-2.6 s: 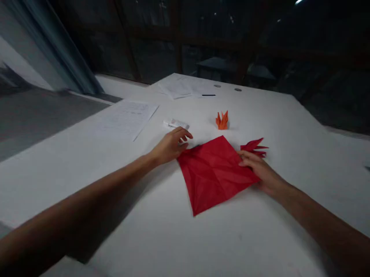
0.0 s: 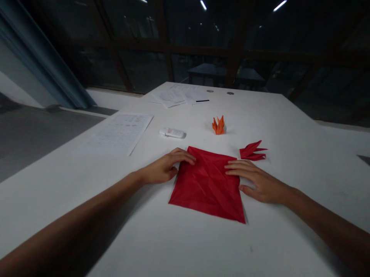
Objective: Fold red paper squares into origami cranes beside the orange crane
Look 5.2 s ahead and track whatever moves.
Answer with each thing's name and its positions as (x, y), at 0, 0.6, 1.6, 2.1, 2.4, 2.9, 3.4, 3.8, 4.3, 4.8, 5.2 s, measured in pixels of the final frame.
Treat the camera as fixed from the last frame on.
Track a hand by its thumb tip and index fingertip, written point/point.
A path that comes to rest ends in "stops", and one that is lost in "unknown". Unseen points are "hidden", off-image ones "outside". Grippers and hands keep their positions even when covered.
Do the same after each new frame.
red origami paper square: (209, 181) (212, 172) (208, 156) (209, 159) (209, 163) (208, 167) (214, 168) (211, 168) (222, 176) (215, 176) (212, 169)
left hand: (172, 171)/(196, 164) (187, 172)/(195, 169) (186, 162)/(192, 148) (192, 169)/(196, 157) (202, 176)/(204, 166) (199, 179)/(202, 169) (210, 183)/(207, 181) (210, 192)/(210, 188) (212, 209)/(218, 201) (209, 193)/(210, 180) (204, 182)/(207, 179)
right hand: (240, 186)/(226, 174) (242, 188)/(225, 166) (234, 172)/(226, 157) (230, 175)/(224, 167) (227, 179)/(222, 169) (237, 178)/(222, 174) (239, 171)/(232, 168) (231, 180)/(222, 161) (233, 171)/(246, 150) (227, 193)/(223, 180) (236, 186)/(225, 182)

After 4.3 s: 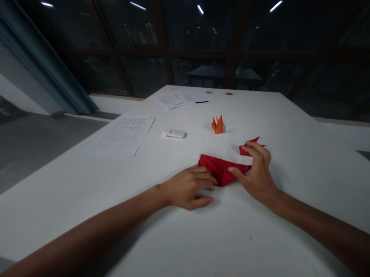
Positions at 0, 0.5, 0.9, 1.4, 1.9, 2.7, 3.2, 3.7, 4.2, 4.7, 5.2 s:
red origami paper square: (221, 171) (215, 172) (212, 165) (217, 171) (207, 168) (211, 169) (210, 171) (210, 170) (211, 168) (212, 167) (213, 172)
left hand: (212, 202)/(218, 195) (210, 187)/(211, 176) (205, 178)/(208, 175) (218, 197)/(215, 185) (197, 158)/(195, 158) (203, 182)/(215, 166) (203, 182)/(206, 157) (202, 186)/(204, 154) (201, 179)/(205, 152) (214, 204)/(222, 166) (207, 190)/(207, 183)
right hand: (232, 166)/(243, 146) (227, 187)/(223, 175) (236, 180)/(224, 177) (230, 178)/(229, 174) (219, 192)/(213, 177) (222, 190)/(215, 178) (221, 191)/(215, 169) (223, 186)/(220, 169) (226, 183)/(219, 168) (224, 179)/(225, 167) (236, 170)/(227, 165)

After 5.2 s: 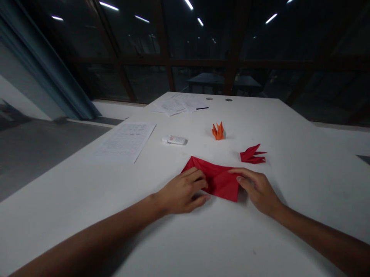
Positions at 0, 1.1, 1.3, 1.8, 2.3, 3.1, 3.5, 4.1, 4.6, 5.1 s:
red origami paper square: (215, 180) (215, 181) (213, 181) (212, 183) (213, 183) (215, 170) (212, 171) (216, 176) (217, 181) (221, 183)
left hand: (209, 199)/(209, 192) (208, 197)/(217, 181) (208, 199)/(216, 195) (209, 204)/(216, 195) (209, 197)/(216, 188) (201, 176)/(205, 162) (203, 173)/(204, 163) (210, 189)/(210, 191) (208, 187)/(209, 169) (209, 185)/(209, 164)
right hand: (238, 178)/(229, 173) (229, 184)/(226, 172) (227, 186)/(222, 186) (225, 194)/(218, 187) (231, 184)/(226, 183) (233, 178)/(229, 162) (223, 196)/(220, 176) (227, 189)/(224, 183) (226, 190)/(225, 163) (223, 188)/(220, 186)

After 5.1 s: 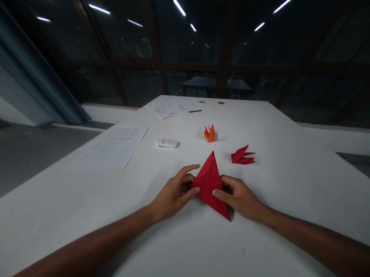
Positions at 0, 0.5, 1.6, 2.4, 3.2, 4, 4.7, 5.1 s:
red origami paper square: (210, 185) (210, 181) (212, 183) (204, 187) (205, 194) (205, 198) (203, 194) (203, 196)
left hand: (199, 188)/(200, 167) (209, 192)/(205, 182) (209, 192)/(209, 187) (192, 186)/(197, 169) (196, 200)/(197, 186) (194, 193)/(204, 183) (190, 190)/(203, 185) (188, 192)/(204, 186)
right hand: (212, 190)/(210, 189) (212, 186)/(207, 186) (211, 186)/(211, 185) (221, 187)/(221, 192) (231, 184)/(224, 186) (215, 201)/(208, 196) (223, 190)/(214, 191) (219, 188)/(212, 187)

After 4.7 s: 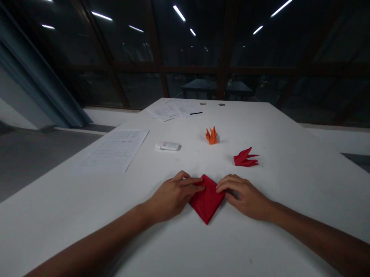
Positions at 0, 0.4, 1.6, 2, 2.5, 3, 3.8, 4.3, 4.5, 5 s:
left hand: (193, 193)/(206, 189) (191, 196)/(207, 189) (209, 218)/(209, 208) (205, 210)/(204, 208) (184, 202)/(201, 192) (189, 202)/(202, 197) (199, 191)/(201, 193) (202, 188)/(202, 188) (198, 187)/(203, 183) (200, 192)/(207, 182)
right hand: (227, 193)/(217, 195) (222, 191)/(215, 190) (215, 194)/(212, 188) (214, 193)/(215, 192) (213, 212)/(211, 200) (214, 214)/(209, 200) (213, 214)/(208, 200) (209, 217)/(203, 203) (210, 218)/(203, 209) (218, 198)/(213, 183)

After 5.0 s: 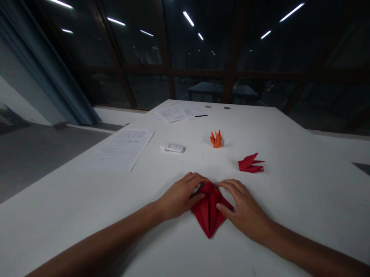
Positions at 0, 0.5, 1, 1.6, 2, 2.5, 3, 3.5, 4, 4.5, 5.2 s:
red origami paper square: (209, 208) (209, 211) (211, 216) (212, 212) (211, 211) (211, 206) (212, 206) (214, 213) (213, 212) (215, 217) (215, 192)
left hand: (204, 196)/(211, 186) (202, 199)/(211, 180) (205, 201)/(208, 200) (205, 208)/(209, 189) (206, 208)/(210, 198) (207, 206)/(212, 200) (206, 204)/(213, 193) (205, 206)/(213, 208) (204, 197)/(201, 196) (210, 207)/(211, 200) (208, 190)/(209, 180)
right hand: (222, 203)/(217, 188) (220, 207)/(212, 188) (219, 208)/(213, 203) (219, 205)/(220, 206) (214, 217)/(208, 205) (213, 230)/(209, 217) (211, 255)/(210, 233) (219, 217)/(211, 198) (215, 203)/(213, 203) (217, 202)/(219, 200) (220, 191)/(224, 178)

